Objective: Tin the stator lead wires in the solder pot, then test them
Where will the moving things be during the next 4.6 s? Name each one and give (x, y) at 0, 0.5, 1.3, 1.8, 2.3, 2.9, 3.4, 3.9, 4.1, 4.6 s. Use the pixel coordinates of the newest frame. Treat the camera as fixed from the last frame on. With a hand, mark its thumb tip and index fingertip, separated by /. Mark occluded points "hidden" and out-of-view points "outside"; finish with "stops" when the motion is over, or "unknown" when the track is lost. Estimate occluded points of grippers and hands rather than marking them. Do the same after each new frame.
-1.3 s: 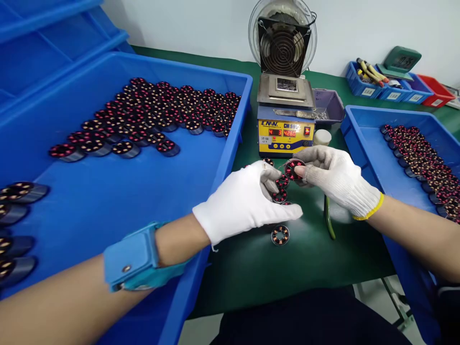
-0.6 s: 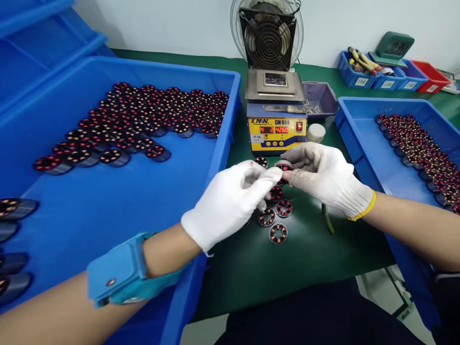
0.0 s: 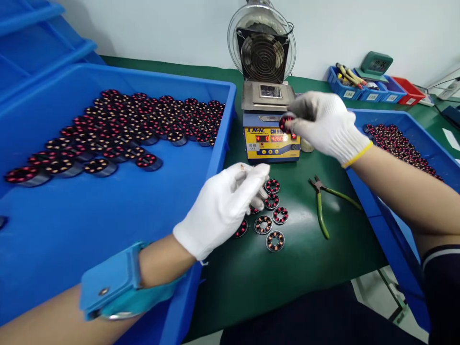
round stator with red windings: (287, 123) (282, 95) (273, 53) (254, 153) (277, 101) (281, 78) (294, 76) (294, 77) (294, 77) (284, 84)
left hand: (270, 164)/(266, 184) (275, 176)/(272, 185) (277, 178)/(270, 169) (258, 167)/(260, 174) (265, 166)/(259, 166) (267, 169)/(263, 171) stops
right hand: (287, 125)/(289, 119) (278, 70)/(281, 63) (270, 71)/(277, 63) (244, 161)/(237, 152) (278, 109)/(273, 93) (293, 85)/(285, 77) (291, 82)/(292, 70) unknown

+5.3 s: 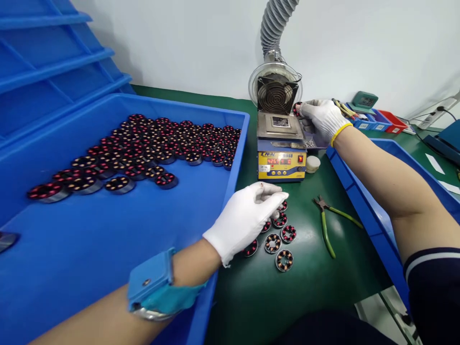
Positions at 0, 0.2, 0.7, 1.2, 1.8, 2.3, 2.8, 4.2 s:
round stator with red windings: (298, 109) (328, 129) (398, 199) hidden hidden hidden hidden hidden
round stator with copper windings: (284, 260) (284, 260) (284, 260) (284, 260) (291, 238) (278, 195) (278, 203) (294, 192)
left hand: (289, 192)/(283, 195) (307, 222)/(296, 219) unknown
right hand: (296, 107)/(300, 111) (326, 126)/(325, 124) (399, 201)/(394, 197) (355, 204)/(352, 182) (298, 248)/(293, 246) (282, 199)/(280, 196) (286, 211)/(276, 190) (293, 199)/(296, 190)

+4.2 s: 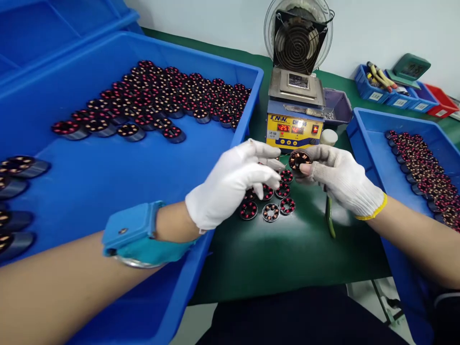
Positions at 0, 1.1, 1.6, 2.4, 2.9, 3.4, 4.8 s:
round stator with copper windings: (300, 163) (295, 167) (295, 166) (316, 60) (306, 66) (309, 60) (314, 66)
left hand: (279, 172)/(276, 154) (287, 161)/(279, 178) (287, 164)/(279, 176) (294, 167)/(280, 186) (297, 170)/(282, 190) (293, 165)/(284, 178) (284, 150)/(280, 158)
right hand: (296, 169)/(302, 160) (292, 171)/(295, 164) (294, 174)/(296, 165) (316, 71)/(317, 61) (310, 77)/(312, 62) (311, 71)/(311, 61) (314, 64)/(314, 63)

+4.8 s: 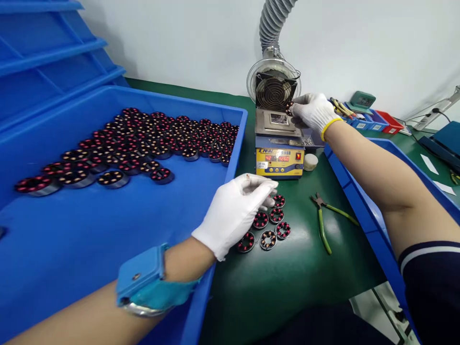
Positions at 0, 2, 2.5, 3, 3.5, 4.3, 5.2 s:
round stator with copper windings: (291, 108) (382, 175) hidden hidden hidden hidden hidden
round stator with copper windings: (268, 241) (274, 236) (279, 245) (281, 243) (291, 210) (281, 205) (284, 205)
left hand: (278, 181)/(273, 187) (277, 237)/(264, 244) (275, 245)/(269, 245) (284, 249)/(274, 251) (292, 211)/(285, 210) (295, 213)/(284, 190) (284, 214)/(284, 187)
right hand: (291, 108)/(291, 106) (384, 178)/(373, 176) unknown

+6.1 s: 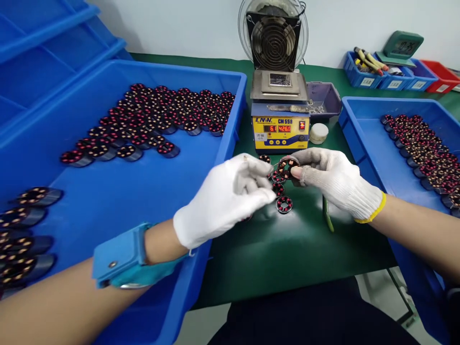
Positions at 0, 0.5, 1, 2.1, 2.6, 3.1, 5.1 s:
round stator with copper windings: (288, 168) (286, 167) (288, 164) (285, 54) (275, 46) (252, 139) hidden
left hand: (277, 194)/(268, 181) (298, 198)/(273, 190) (269, 190)/(265, 198) (279, 213)/(279, 217) (282, 192)/(281, 190) (258, 153)/(258, 160) (269, 159)/(268, 169)
right hand: (288, 171)/(286, 164) (286, 169)/(285, 163) (287, 166)/(288, 160) (282, 57)/(286, 55) (273, 48)/(278, 51) (250, 147)/(245, 128) unknown

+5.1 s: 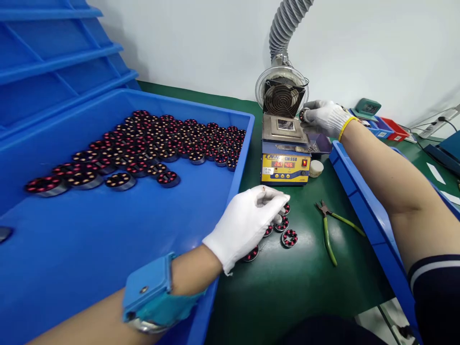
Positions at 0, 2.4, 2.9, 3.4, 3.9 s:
round stator with copper windings: hidden (332, 123) (412, 216) hidden hidden
round stator with red windings: (289, 239) (282, 250) (284, 232) (286, 210) (286, 213)
left hand: (290, 195)/(285, 203) (284, 257)/(286, 254) unknown

